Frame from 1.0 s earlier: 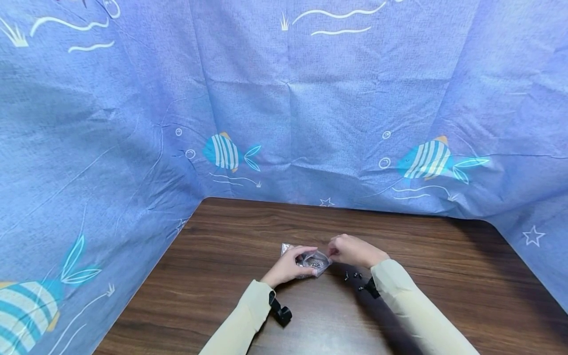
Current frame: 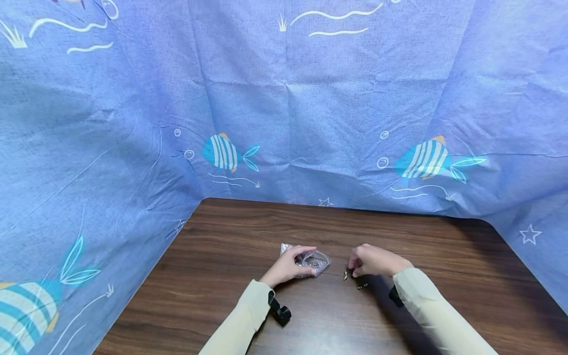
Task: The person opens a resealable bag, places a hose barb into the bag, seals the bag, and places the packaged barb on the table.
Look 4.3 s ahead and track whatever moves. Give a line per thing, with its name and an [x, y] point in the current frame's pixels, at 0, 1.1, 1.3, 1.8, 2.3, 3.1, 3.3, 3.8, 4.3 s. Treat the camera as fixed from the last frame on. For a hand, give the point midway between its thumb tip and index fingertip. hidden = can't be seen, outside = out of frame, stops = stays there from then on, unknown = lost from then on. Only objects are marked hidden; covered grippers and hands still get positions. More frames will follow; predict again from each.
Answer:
small metal hose barb: hidden [354, 274] [354, 274] [351, 271] [344, 264] [333, 256] [329, 255] [323, 252] [320, 253]
right hand: [354, 276] [355, 278] [355, 277] [353, 272] [349, 265] [336, 259] [332, 258] [327, 256] [325, 258]

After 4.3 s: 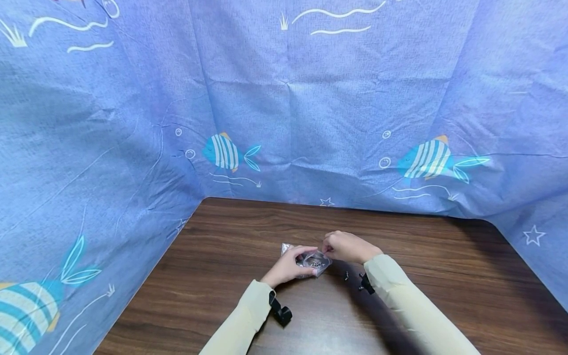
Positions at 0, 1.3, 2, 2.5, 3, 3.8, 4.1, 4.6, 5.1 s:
small metal hose barb: [360, 275] [360, 275] [360, 275] [359, 275] [358, 273] [344, 265] [338, 261] [328, 255] [322, 254]
right hand: [327, 258] [352, 273] [361, 280] [362, 280] [362, 277] [349, 267] [342, 263] [332, 258] [326, 260]

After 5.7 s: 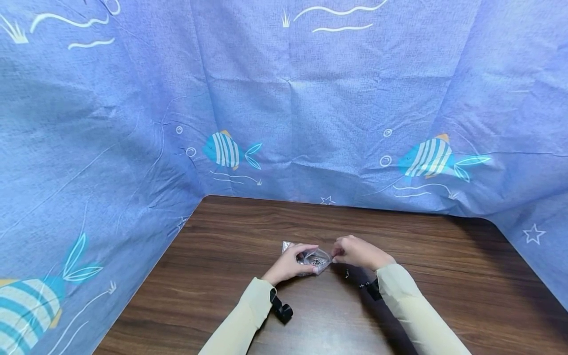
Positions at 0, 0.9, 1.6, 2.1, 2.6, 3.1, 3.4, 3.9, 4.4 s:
small metal hose barb: [347, 271] [347, 271] [348, 272] [349, 271] [345, 265] [336, 257] [330, 255] [324, 253] [321, 254]
right hand: [334, 262] [347, 271] [351, 276] [352, 275] [349, 267] [339, 259] [333, 256] [327, 257] [324, 257]

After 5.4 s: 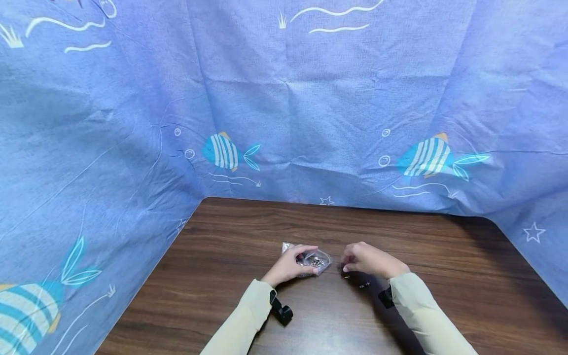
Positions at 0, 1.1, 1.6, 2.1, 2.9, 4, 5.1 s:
small metal hose barb: [346, 277] [346, 277] [346, 277] [343, 273] [331, 259] [321, 254] hidden
right hand: [344, 270] [349, 281] [349, 281] [347, 277] [333, 263] [323, 260] [349, 272]

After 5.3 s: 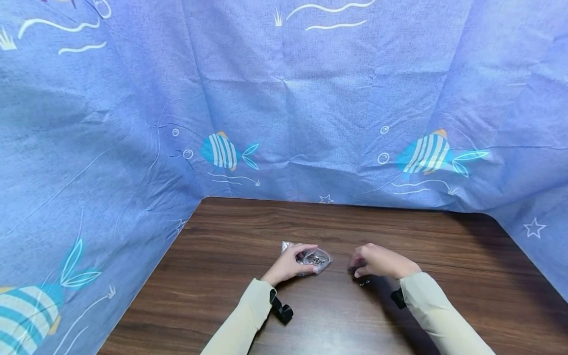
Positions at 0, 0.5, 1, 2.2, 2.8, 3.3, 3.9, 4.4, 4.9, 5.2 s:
small metal hose barb: [367, 282] [367, 282] [367, 282] [357, 271] [346, 266] [334, 258] [325, 252] [322, 253] hidden hidden
right hand: [355, 275] [367, 285] [369, 287] [360, 274] [350, 268] [336, 261] [328, 256] [325, 255] [331, 257] [339, 261]

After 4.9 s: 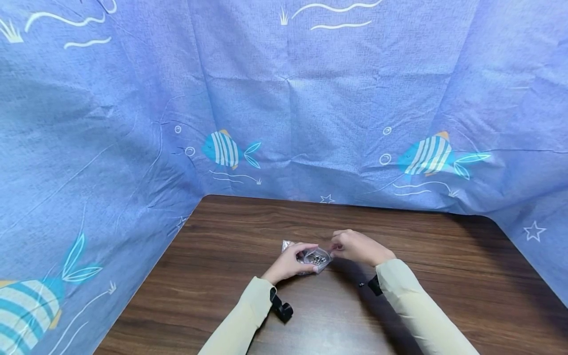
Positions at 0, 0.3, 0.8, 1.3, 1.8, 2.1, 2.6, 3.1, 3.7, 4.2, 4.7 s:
small metal hose barb: [361, 285] [361, 285] [361, 285] [361, 285] [360, 284] [360, 283] [358, 281] [353, 271] [342, 260] [332, 255] [327, 249]
right hand: [332, 256] [340, 261] [350, 270] [358, 283] [362, 288] [361, 287] [360, 283] [356, 274] [347, 261] [336, 257] [329, 253]

